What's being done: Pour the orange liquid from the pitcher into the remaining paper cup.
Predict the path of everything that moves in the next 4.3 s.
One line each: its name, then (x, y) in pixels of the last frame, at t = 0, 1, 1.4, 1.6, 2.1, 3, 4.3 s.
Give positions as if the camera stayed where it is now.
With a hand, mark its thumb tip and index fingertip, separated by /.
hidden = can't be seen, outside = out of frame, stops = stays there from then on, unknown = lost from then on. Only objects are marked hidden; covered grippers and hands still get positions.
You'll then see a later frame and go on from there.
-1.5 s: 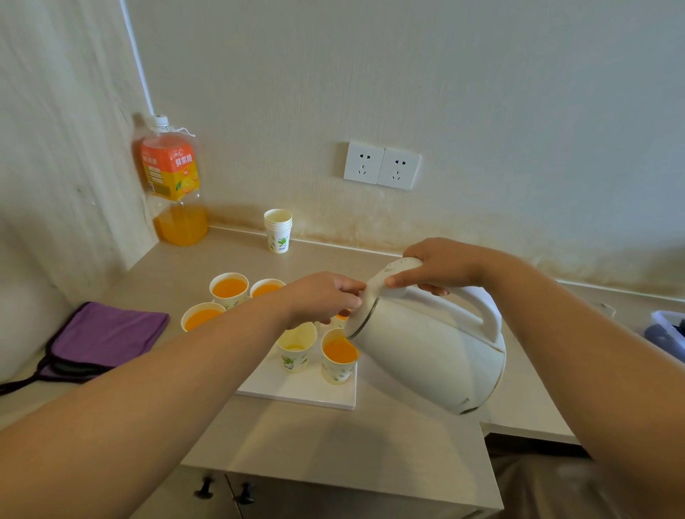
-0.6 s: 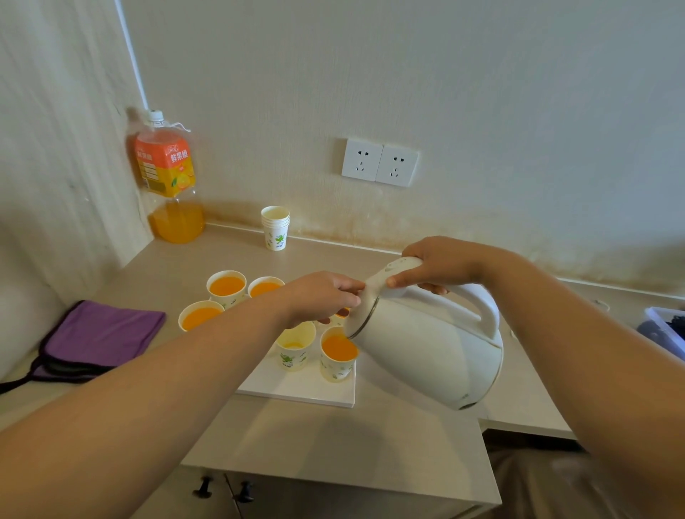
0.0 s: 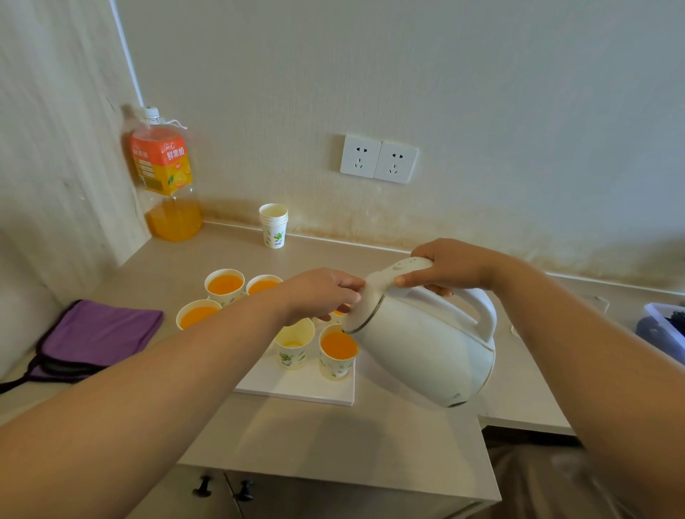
white electric kettle: (422, 338) (401, 316) (383, 312) (372, 315) (362, 315) (370, 321) (372, 326)
left hand: (357, 296)/(372, 285) (340, 267)/(360, 253) (315, 269)/(337, 257) (303, 270)/(326, 260) (294, 272)/(314, 264) (293, 280)/(320, 270) (298, 279)/(321, 271)
right hand: (393, 281)/(416, 284) (394, 245)/(391, 241) (356, 240)/(361, 239) (340, 239)/(347, 240) (320, 240)/(328, 241) (322, 244)/(333, 244) (315, 241)/(333, 245)

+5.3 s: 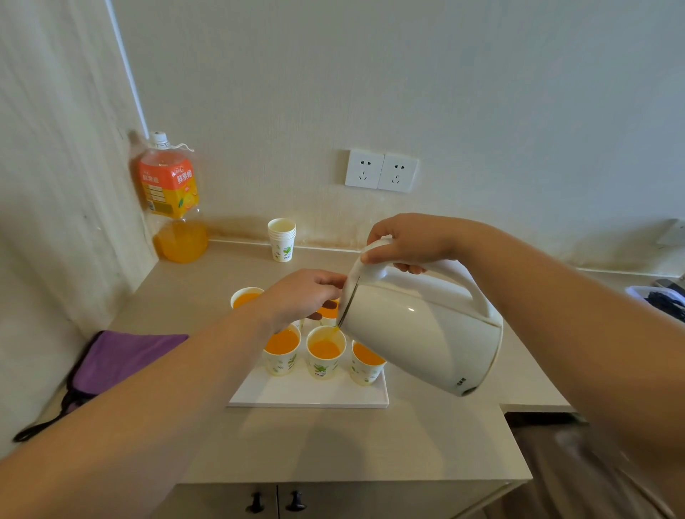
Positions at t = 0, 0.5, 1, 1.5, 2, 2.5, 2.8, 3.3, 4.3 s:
left hand: (341, 288)/(361, 280) (339, 287)/(358, 280) (341, 286)/(360, 277) (342, 285)/(360, 277) (342, 285)/(360, 274) (342, 283)/(358, 274) (342, 284)/(358, 275) (338, 284)/(355, 275) (341, 275)/(358, 267)

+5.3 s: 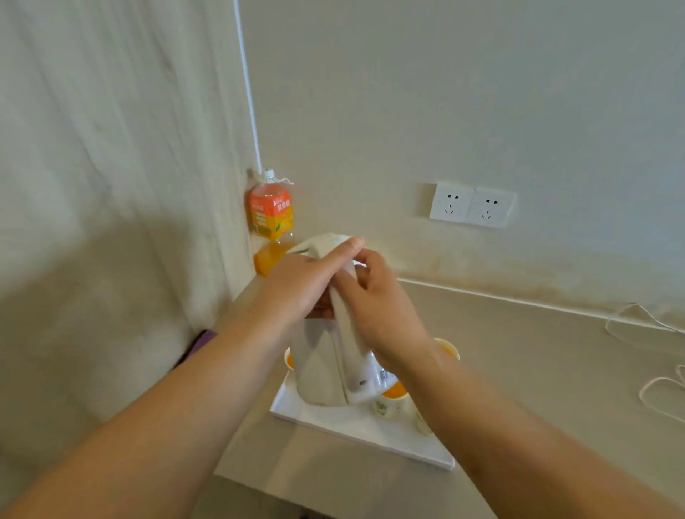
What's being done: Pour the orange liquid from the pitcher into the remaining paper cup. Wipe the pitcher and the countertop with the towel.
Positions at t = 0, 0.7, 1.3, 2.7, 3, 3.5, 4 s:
white electric kettle: (332, 332) (182, 372) (122, 362) (192, 333) (168, 330) (140, 320) (131, 322)
purple towel with black trim: (199, 345) (199, 345) (223, 362) (260, 298) (245, 323) (214, 329) (238, 306)
left hand: (360, 236)/(357, 272) (160, 321)/(153, 347) (78, 346)/(85, 375) (89, 308)/(122, 330) (54, 305)/(93, 329) (39, 322)/(79, 343) (9, 285)/(55, 300)
right hand: (331, 262)/(333, 254) (271, 301)/(263, 295) (223, 398)/(219, 365) (246, 253)/(220, 268) (227, 277)/(212, 287) (210, 271)/(203, 269) (214, 265)/(188, 282)

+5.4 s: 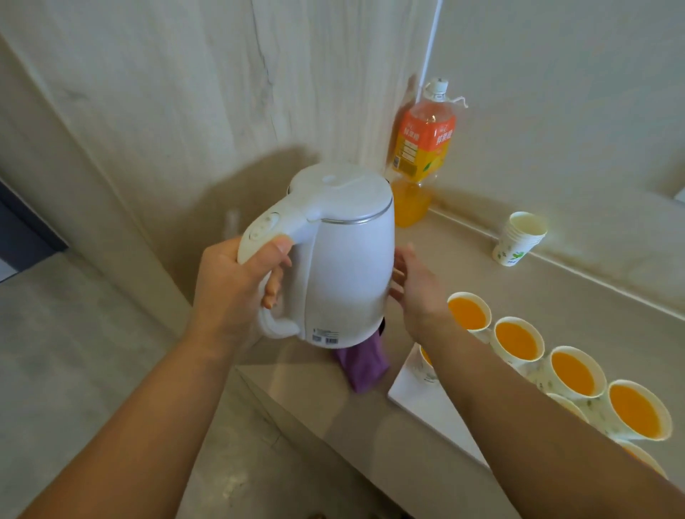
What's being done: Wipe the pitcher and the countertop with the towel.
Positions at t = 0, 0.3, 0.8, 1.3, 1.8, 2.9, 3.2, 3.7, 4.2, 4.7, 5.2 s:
white electric kettle: (337, 259) (419, 230) (485, 200) (473, 215) (471, 211) (468, 220) stops
purple towel with black trim: (362, 358) (362, 358) (362, 358) (362, 358) (362, 358) (349, 343) (345, 366) (402, 406) (415, 406) (430, 415) (485, 454)
left hand: (286, 240)/(289, 265) (393, 211)/(379, 220) (473, 183)/(480, 169) (447, 208)/(455, 191) (447, 189)/(428, 183) (351, 315)/(346, 319) (330, 328)/(330, 304) (381, 402)/(389, 382) (415, 420)/(401, 404) (438, 443)/(428, 409) (492, 486)/(489, 434)
right hand: (401, 247)/(375, 254) (461, 216)/(440, 232) (516, 207)/(506, 211) (500, 218)/(495, 223) (504, 218)/(497, 221) (354, 349)/(351, 317) (348, 371)/(368, 331) (420, 417)/(416, 393) (417, 461)/(426, 414) (447, 462)/(449, 422) (509, 494)/(504, 455)

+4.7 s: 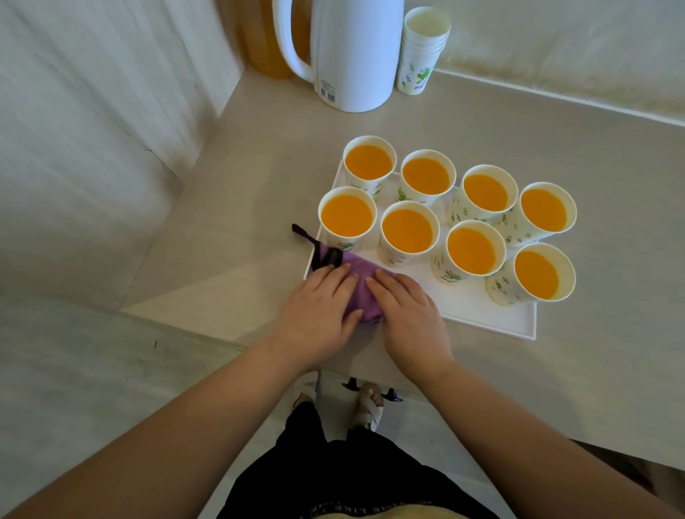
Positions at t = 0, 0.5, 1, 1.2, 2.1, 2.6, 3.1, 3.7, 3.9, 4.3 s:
purple towel with black trim: (355, 284) (413, 300) (438, 307) (444, 310) (427, 309) (344, 285) (299, 266) (238, 222) stops
left hand: (362, 309)/(351, 279) (419, 326)/(412, 282) (447, 337)/(435, 291) (447, 338)/(440, 294) (425, 342)/(409, 311) (330, 320)/(327, 289) (266, 265)/(277, 261) (287, 263)/(294, 251) (324, 259)/(318, 238) (318, 239)/(310, 246)
right hand: (379, 319)/(373, 283) (437, 326)/(429, 295) (464, 336)/(456, 303) (460, 339)/(459, 305) (438, 345)/(445, 315) (353, 327)/(357, 295) (325, 321)/(314, 289) (343, 323)/(330, 294) (426, 322)/(431, 318) (529, 309)/(542, 306)

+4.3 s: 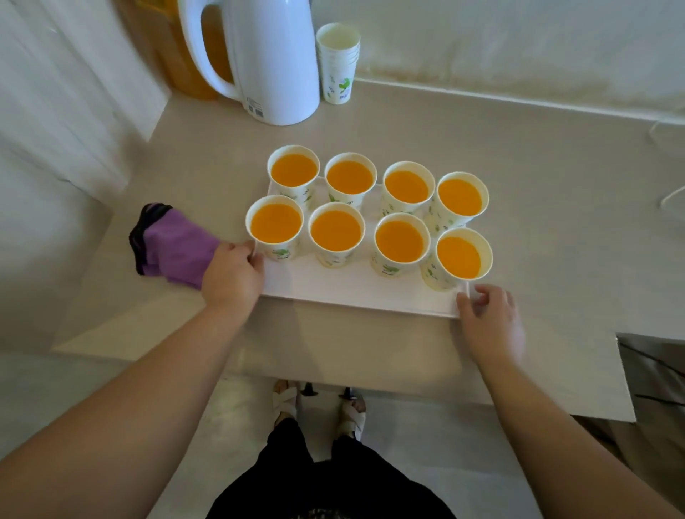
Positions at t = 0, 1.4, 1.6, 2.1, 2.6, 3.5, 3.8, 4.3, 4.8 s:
white tray with paper cups: (364, 244) (364, 243) (363, 243) (396, 187) (447, 131) (440, 117) stops
left hand: (256, 250)/(251, 257) (257, 242)/(250, 250) (255, 240)/(252, 246) (278, 189)/(276, 197) (339, 140)/(334, 152) (346, 127)/(340, 134) (346, 124)/(339, 129) (343, 127)/(335, 135) (313, 150)/(318, 146)
right hand: (464, 291)/(477, 286) (468, 290)/(463, 300) (466, 289)/(458, 299) (504, 236)/(500, 248) (539, 173)/(531, 185) (524, 157)/(520, 165) (523, 157)/(520, 166) (519, 157)/(513, 167) (454, 200)/(475, 173)

